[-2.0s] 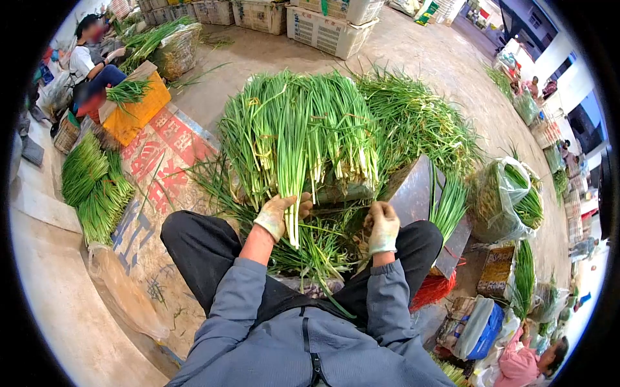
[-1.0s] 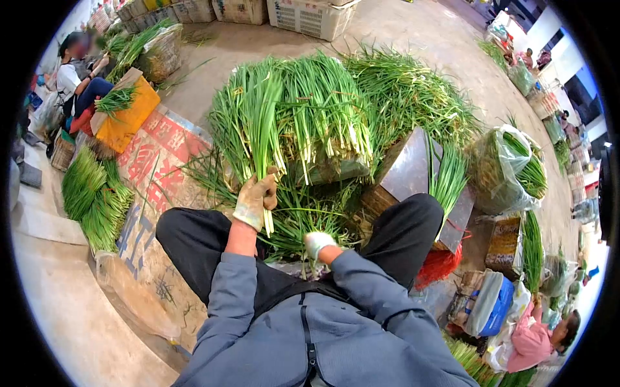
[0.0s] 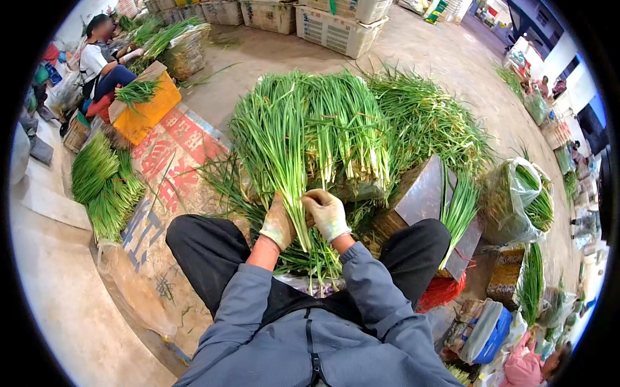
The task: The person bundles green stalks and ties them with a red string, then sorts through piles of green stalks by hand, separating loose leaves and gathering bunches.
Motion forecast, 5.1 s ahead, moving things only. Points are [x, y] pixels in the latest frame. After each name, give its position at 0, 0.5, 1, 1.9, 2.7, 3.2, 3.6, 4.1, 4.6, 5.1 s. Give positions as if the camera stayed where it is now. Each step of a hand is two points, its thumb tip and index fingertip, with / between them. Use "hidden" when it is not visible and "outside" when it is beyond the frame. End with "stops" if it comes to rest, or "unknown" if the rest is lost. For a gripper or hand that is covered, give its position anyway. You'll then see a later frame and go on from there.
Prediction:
large bunch of green stalks: [288, 174] [282, 170] [283, 168] [274, 162] [273, 160] [243, 154] [270, 166] [273, 168] [261, 164] [256, 164]
left hand: [276, 191]/[300, 192] [290, 205]/[301, 198] [286, 204]/[301, 200] [299, 189]/[296, 187] [283, 193]/[287, 187] [261, 184]/[266, 184] [292, 188]/[287, 184] [287, 197]/[292, 190] [284, 190]/[281, 180] [275, 188]/[277, 180]
right hand: [305, 199]/[305, 198] [323, 195]/[323, 194] [331, 184]/[324, 181] [322, 203]/[317, 209] [336, 279]/[338, 277] [299, 183]/[302, 183] [296, 219]/[297, 218] [295, 204]/[293, 206] [312, 217]/[316, 213] [311, 239]/[314, 236]

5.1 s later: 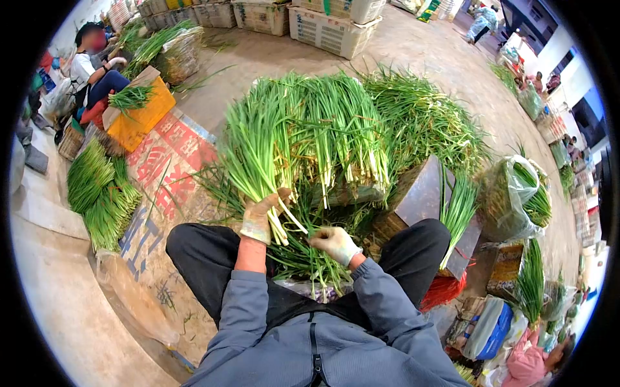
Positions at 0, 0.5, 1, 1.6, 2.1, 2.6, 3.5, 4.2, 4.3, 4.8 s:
large bunch of green stalks: [256, 171] [252, 160] [269, 170] [274, 175] [263, 168] [243, 171] [286, 168] [268, 167] [281, 167] [278, 171]
left hand: [275, 196]/[277, 187] [275, 185]/[276, 187] [294, 194]/[291, 200] [293, 209]/[289, 199] [290, 193]/[277, 185] [271, 188]/[267, 181] [309, 193]/[304, 198] [296, 195]/[299, 198] [304, 199]/[307, 198] [304, 204]/[297, 197]
right hand: [313, 245]/[315, 242] [317, 197]/[313, 200] [320, 239]/[322, 237] [298, 203]/[301, 202] [307, 241]/[312, 239] [294, 246]/[295, 241] [312, 216]/[317, 216] [323, 213]/[318, 214] [314, 211]/[308, 214] [310, 215]/[308, 217]

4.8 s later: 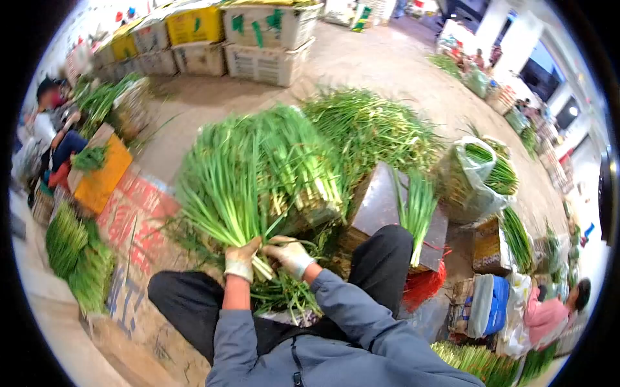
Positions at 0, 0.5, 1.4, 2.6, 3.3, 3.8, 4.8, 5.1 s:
large bunch of green stalks: [229, 213] [176, 210] [183, 199] [187, 192] [194, 212] [204, 216] [207, 214] [199, 214]
left hand: [258, 239]/[252, 233] [213, 226]/[204, 217] [205, 218]/[207, 219] [218, 197]/[206, 193] [223, 223]/[220, 230] [229, 230]/[228, 234] [225, 230]/[229, 233] [220, 226]/[221, 234]
right hand: [264, 248]/[264, 250] [285, 231]/[291, 227] [272, 283]/[270, 279] [316, 171]/[315, 172] [254, 229]/[260, 229] [256, 229]/[253, 227] [259, 236]/[254, 234] [283, 259]/[285, 253]

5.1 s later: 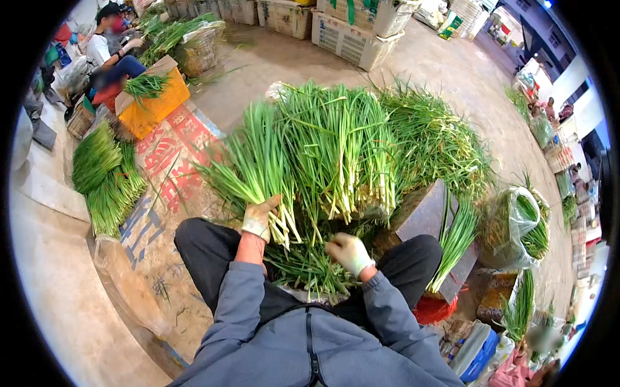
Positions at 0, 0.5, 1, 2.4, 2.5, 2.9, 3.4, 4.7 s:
large bunch of green stalks: [258, 177] [271, 184] [283, 182] [268, 180] [264, 181] [236, 174] [257, 184] [203, 180]
left hand: [276, 196]/[274, 204] [285, 203]/[285, 207] [300, 205]/[304, 206] [283, 203]/[288, 198] [280, 205]/[284, 195] [258, 195]/[260, 191] [280, 205]/[277, 203] [238, 200]/[238, 194]
right hand: [327, 248]/[329, 241] [322, 201]/[321, 199] [316, 201]/[312, 203] [332, 275]/[331, 271] [326, 270]/[329, 266] [294, 225]/[302, 221] [283, 233]/[286, 234] [311, 244]/[321, 243]

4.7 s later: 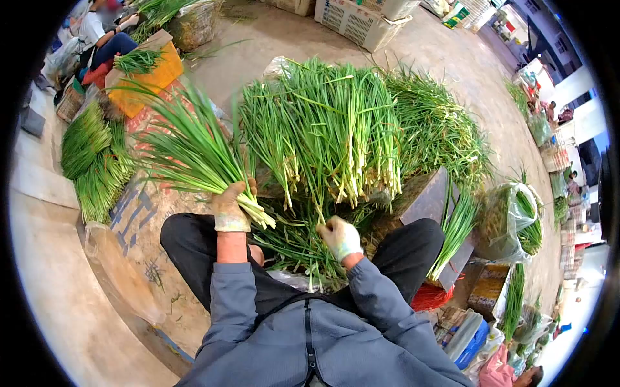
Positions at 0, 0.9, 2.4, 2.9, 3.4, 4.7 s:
large bunch of green stalks: [201, 160] [243, 157] [250, 167] [250, 164] [368, 151] [457, 234]
left hand: [241, 182]/[240, 175] [269, 186]/[268, 177] [272, 198]/[271, 186] [284, 201]/[275, 185] [322, 228]/[303, 194] [288, 170]/[276, 158]
right hand: [318, 229]/[327, 228] [309, 225]/[310, 229] [290, 249]/[287, 233] [290, 222]/[304, 182] [357, 172]/[356, 160] [448, 252]/[463, 255]

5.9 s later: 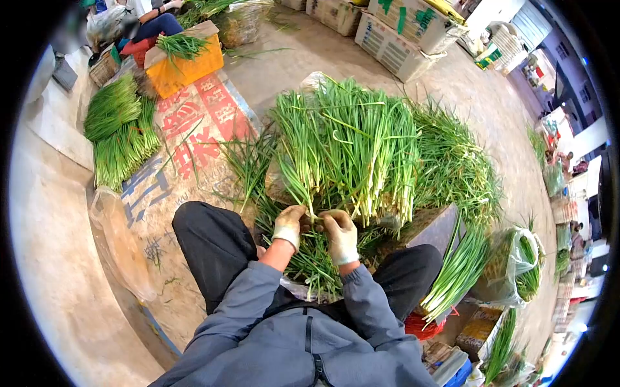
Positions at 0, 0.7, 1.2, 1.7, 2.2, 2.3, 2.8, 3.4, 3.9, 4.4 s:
small bunch of green stalks: [300, 179] [291, 179] [343, 156] [300, 162] [337, 170] [351, 173] [344, 183] [305, 183] [221, 162] [273, 153]
few loose green stalks: [252, 172] [252, 172] [250, 171] [261, 173] [259, 241] [257, 226] [257, 226] [257, 226] hidden hidden
handful of green stalks: hidden hidden [302, 150] [302, 150] [302, 150] [302, 150] [302, 150] [302, 148] [301, 146] [354, 147]
left hand: [302, 206]/[305, 208] [297, 227]/[297, 224] [244, 199]/[240, 202] [263, 204]/[262, 202] [301, 267]/[294, 252] [303, 258]/[295, 233] [305, 231]/[307, 231] [308, 230]/[320, 226] [249, 170]/[251, 173] [295, 171]/[295, 173]
right hand: [327, 218]/[325, 215] [310, 200]/[305, 201] [346, 208]/[342, 200] [296, 197]/[296, 203] [337, 196]/[335, 197] [342, 204]/[342, 205] [332, 209]/[329, 211] [305, 229]/[308, 221] [295, 189]/[311, 176] [356, 184]/[363, 184]

